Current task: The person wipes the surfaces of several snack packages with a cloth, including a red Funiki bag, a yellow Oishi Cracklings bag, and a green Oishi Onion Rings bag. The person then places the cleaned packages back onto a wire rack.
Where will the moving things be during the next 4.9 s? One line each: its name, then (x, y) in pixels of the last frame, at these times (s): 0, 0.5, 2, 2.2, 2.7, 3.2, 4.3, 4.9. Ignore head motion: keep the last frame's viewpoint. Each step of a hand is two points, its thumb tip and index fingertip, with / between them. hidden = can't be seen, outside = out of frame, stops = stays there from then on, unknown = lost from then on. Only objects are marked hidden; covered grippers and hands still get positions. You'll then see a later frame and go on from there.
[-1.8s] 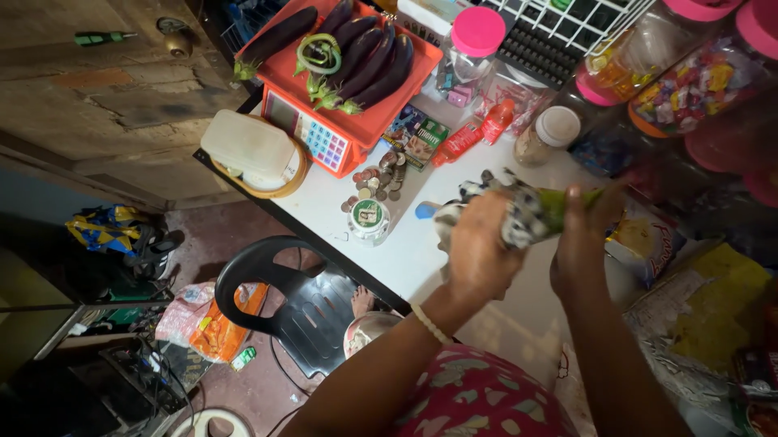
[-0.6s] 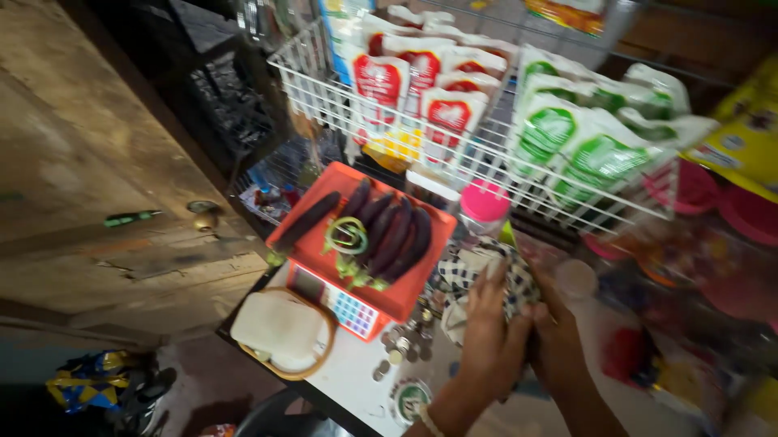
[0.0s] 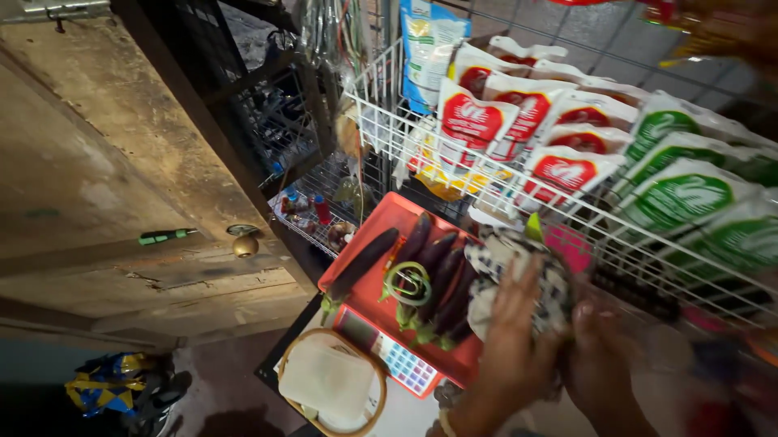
green Oishi Onion Rings bag: (553, 261) (497, 217) (503, 305) (587, 362) outside outside outside outside
checkered cloth: (517, 285) (459, 246) (462, 308) (535, 364) outside outside outside outside
left hand: (561, 329)/(539, 262) (501, 275)/(480, 224) (488, 286)/(460, 243) (584, 367)/(539, 301) outside outside outside outside
right hand: (589, 303)/(560, 274) (536, 268)/(510, 238) (533, 320)/(499, 264) (613, 373)/(566, 306) outside outside outside outside

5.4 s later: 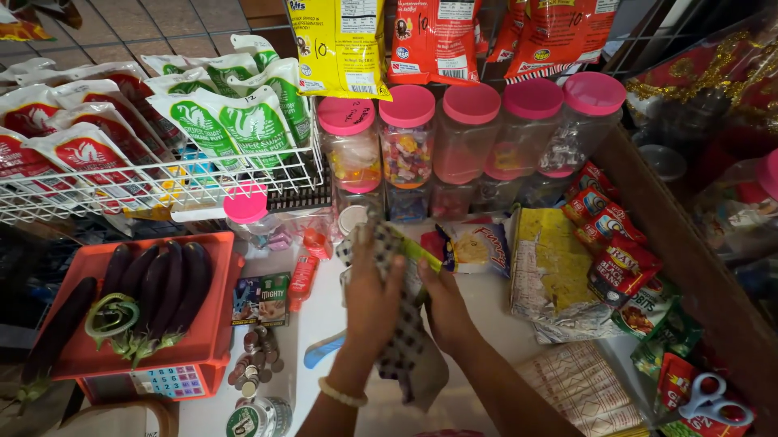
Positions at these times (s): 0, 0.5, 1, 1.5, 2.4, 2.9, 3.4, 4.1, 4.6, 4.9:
green Oishi Onion Rings bag: (413, 261) (413, 267) (416, 262) (438, 239) (442, 279) (425, 236) hidden hidden (446, 253) (441, 252)
checkered cloth: (399, 316) (402, 314) (399, 308) (383, 267) (392, 348) (406, 292) (387, 261) (398, 280) (390, 262) (419, 322)
left hand: (402, 259)/(371, 224) (394, 246)/(370, 218) (393, 249)/(369, 216) (436, 313)/(416, 273) (422, 298)/(411, 264) (423, 313)/(409, 270) (453, 300)/(430, 260) (443, 288)/(426, 250) (456, 297)/(429, 250) (401, 277)/(373, 245)
right hand: (429, 260)/(405, 259) (437, 258)/(405, 251) (450, 248)/(414, 237) (494, 233)/(457, 218) (497, 228)/(469, 227) (441, 244)/(429, 225) (453, 249)/(416, 247) (454, 249)/(417, 244) (473, 243)/(430, 237) (500, 230)/(462, 221)

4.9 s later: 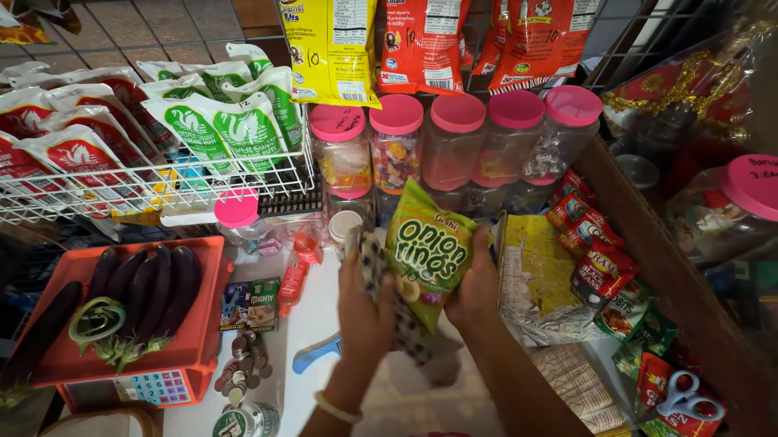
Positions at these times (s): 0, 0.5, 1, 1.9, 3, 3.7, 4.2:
green Oishi Onion Rings bag: (429, 252) (436, 260) (452, 229) (407, 275) hidden (416, 268) (450, 248)
checkered cloth: (407, 318) (399, 309) (418, 273) (371, 332) (384, 272) (404, 320) (399, 283)
left hand: (390, 274)/(363, 244) (398, 269)/(380, 251) (454, 344)/(452, 303) (378, 268)/(377, 257) (433, 289)/(419, 250) (388, 246)/(356, 219) (417, 288)/(398, 264)
right hand: (484, 231)/(449, 223) (485, 234)/(455, 236) (489, 240)/(453, 237) (463, 237)/(430, 238) (439, 249)/(405, 249) (452, 243)/(417, 247) (516, 228)/(483, 218)

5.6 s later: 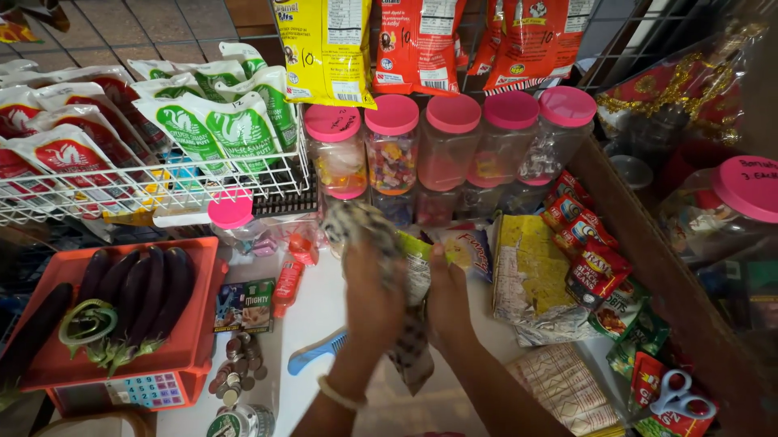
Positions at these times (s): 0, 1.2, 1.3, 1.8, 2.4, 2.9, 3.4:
green Oishi Onion Rings bag: (416, 267) hidden hidden (431, 246) (433, 225) (357, 131) outside
checkered cloth: (389, 285) (386, 268) (386, 268) (399, 303) (379, 312) hidden hidden
left hand: (403, 263)/(372, 230) (434, 302)/(416, 278) (437, 294)/(416, 270) (392, 270)/(373, 246) (378, 277)/(352, 251) (378, 170)/(342, 77) unknown
right hand: (444, 247)/(419, 259) (437, 246)/(403, 246) (436, 251)/(405, 254) (491, 221)/(453, 213) (509, 216)/(475, 200) (442, 108)/(393, 31) unknown

